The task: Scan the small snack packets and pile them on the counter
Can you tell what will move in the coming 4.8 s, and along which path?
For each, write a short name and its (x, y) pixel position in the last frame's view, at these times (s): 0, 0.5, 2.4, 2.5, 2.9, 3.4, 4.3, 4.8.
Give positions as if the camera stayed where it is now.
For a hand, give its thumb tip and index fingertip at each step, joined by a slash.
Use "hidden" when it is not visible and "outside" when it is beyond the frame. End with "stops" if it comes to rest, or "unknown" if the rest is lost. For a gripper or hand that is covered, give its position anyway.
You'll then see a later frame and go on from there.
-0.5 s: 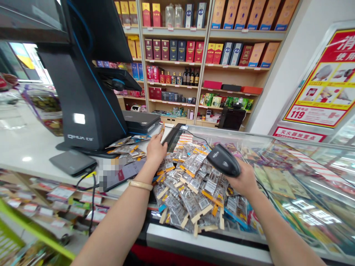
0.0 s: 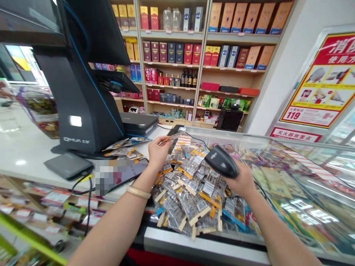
orange-edged snack packet: (174, 136) (186, 143) (178, 162) stops
blue-edged snack packet: hidden hidden hidden hidden (185, 136) (191, 139) (198, 159) (198, 159)
left hand: (172, 139)/(169, 139) (182, 145)/(178, 148) unknown

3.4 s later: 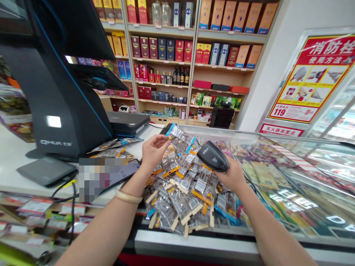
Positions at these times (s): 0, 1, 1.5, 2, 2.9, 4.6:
blue-edged snack packet: (182, 138) (190, 157) (190, 157) (190, 157) hidden hidden
cream-edged snack packet: hidden hidden hidden (143, 120) (179, 141) (186, 160)

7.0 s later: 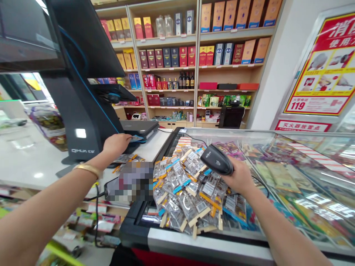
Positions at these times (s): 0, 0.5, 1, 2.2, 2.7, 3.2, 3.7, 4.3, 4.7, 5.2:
black handheld barcode scanner: (217, 160) (213, 165) (207, 170) (214, 166) (212, 166) (208, 168) (216, 159) stops
blue-edged snack packet: (135, 138) (160, 151) (169, 152) (185, 176) (185, 176) (185, 176) hidden hidden hidden hidden
orange-edged snack packet: hidden hidden hidden (124, 159) (134, 148) (175, 157) (193, 159) (196, 168) (192, 186) (192, 186)
left hand: (130, 140)/(131, 141) (150, 166)/(158, 160) (161, 167)/(167, 160) (118, 165)/(125, 150) (128, 154)/(134, 143) (161, 160)/(174, 147) (186, 170)/(192, 154) (197, 177)/(198, 160) (164, 158)/(164, 144) (131, 163)/(143, 152)
right hand: (221, 170)/(217, 161) (218, 175)/(213, 165) (213, 181)/(207, 171) (219, 175)/(212, 165) (217, 177)/(212, 167) (213, 180)/(209, 170) (219, 172)/(217, 162) (223, 170)/(220, 161) (222, 170)/(220, 161) (220, 171)/(217, 159)

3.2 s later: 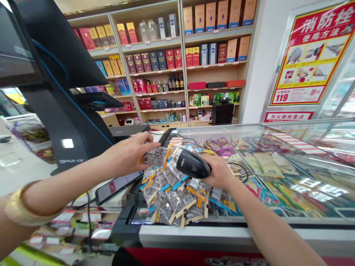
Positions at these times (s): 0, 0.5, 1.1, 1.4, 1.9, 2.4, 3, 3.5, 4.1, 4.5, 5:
black handheld barcode scanner: (194, 164) (200, 155) (204, 154) (204, 154) (203, 156) (202, 156) (196, 161) (193, 165) (202, 153) (203, 154) (203, 156)
orange-edged snack packet: (157, 157) (175, 157) (179, 165) (176, 181) stops
cream-edged snack packet: hidden hidden hidden hidden (127, 165) (126, 164) (149, 148) (167, 148) (178, 152) (184, 160) (189, 169)
left hand: (147, 161)/(159, 148) (172, 168)/(178, 153) (185, 174)/(186, 158) (153, 159)/(153, 146) (123, 168)/(135, 156) (118, 172)/(130, 163) (142, 156)/(147, 140) (163, 157)/(167, 141) (175, 161)/(176, 146) (178, 169)/(179, 152) (116, 176)/(124, 162)
right hand: (199, 174)/(195, 166) (204, 166)/(202, 157) (207, 164)/(205, 157) (207, 164)/(204, 156) (206, 166)/(203, 155) (205, 166)/(203, 160) (202, 170)/(198, 162) (198, 175)/(194, 165) (205, 165)/(202, 154) stops

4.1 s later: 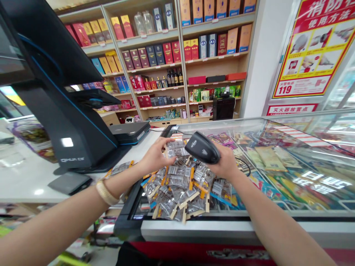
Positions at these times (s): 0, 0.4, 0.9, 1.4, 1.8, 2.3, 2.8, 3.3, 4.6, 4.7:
black handheld barcode scanner: (202, 149) (204, 149) (203, 152) (203, 153) (202, 153) (200, 154) (196, 157) (200, 151) (207, 146) (208, 146)
cream-edged snack packet: (177, 148) (184, 156) (189, 165) (189, 165) (189, 165) hidden hidden hidden hidden hidden
orange-edged snack packet: (122, 168) (122, 168) (122, 168) (123, 163) (129, 163) (133, 148) (160, 150) (152, 165) hidden hidden
left hand: (174, 157)/(175, 142) (178, 165)/(179, 148) (117, 173)/(124, 160) (116, 171)/(123, 161) (125, 167)/(127, 158) (134, 151)/(130, 146) (158, 154)/(156, 147) (182, 183)/(177, 157) (176, 163)/(175, 148) (176, 166)/(175, 152)
right hand: (206, 160)/(202, 149) (206, 159)/(203, 148) (205, 161)/(203, 150) (206, 161)/(203, 153) (206, 162)/(203, 155) (204, 164)/(201, 154) (202, 167)/(198, 159) (204, 161)/(202, 153) (211, 155)/(209, 148) (211, 155)/(209, 148)

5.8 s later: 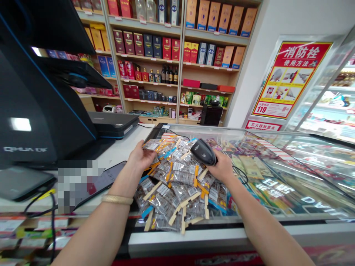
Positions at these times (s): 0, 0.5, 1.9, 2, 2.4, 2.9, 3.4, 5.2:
black handheld barcode scanner: (204, 152) (204, 153) (203, 159) (203, 160) (203, 159) (202, 160) (202, 159) (205, 158)
orange-edged snack packet: (153, 146) (157, 136) (124, 153) (124, 153) (121, 154) stops
orange-edged snack packet: hidden hidden (151, 160) (151, 160) (151, 160) (153, 162) (142, 131) (136, 149)
left hand: (146, 142)/(151, 139) (164, 141)/(162, 138) (137, 149)/(137, 143) (136, 148)/(138, 143) (147, 146)/(149, 142) (154, 159)/(155, 148) (138, 140)/(137, 139) (137, 144)/(130, 146)
right hand: (206, 162)/(205, 154) (207, 162)/(205, 153) (205, 168)/(203, 161) (204, 168)/(203, 161) (205, 168)/(203, 161) (205, 168)/(202, 161) (206, 167)/(203, 162) (206, 167)/(205, 163)

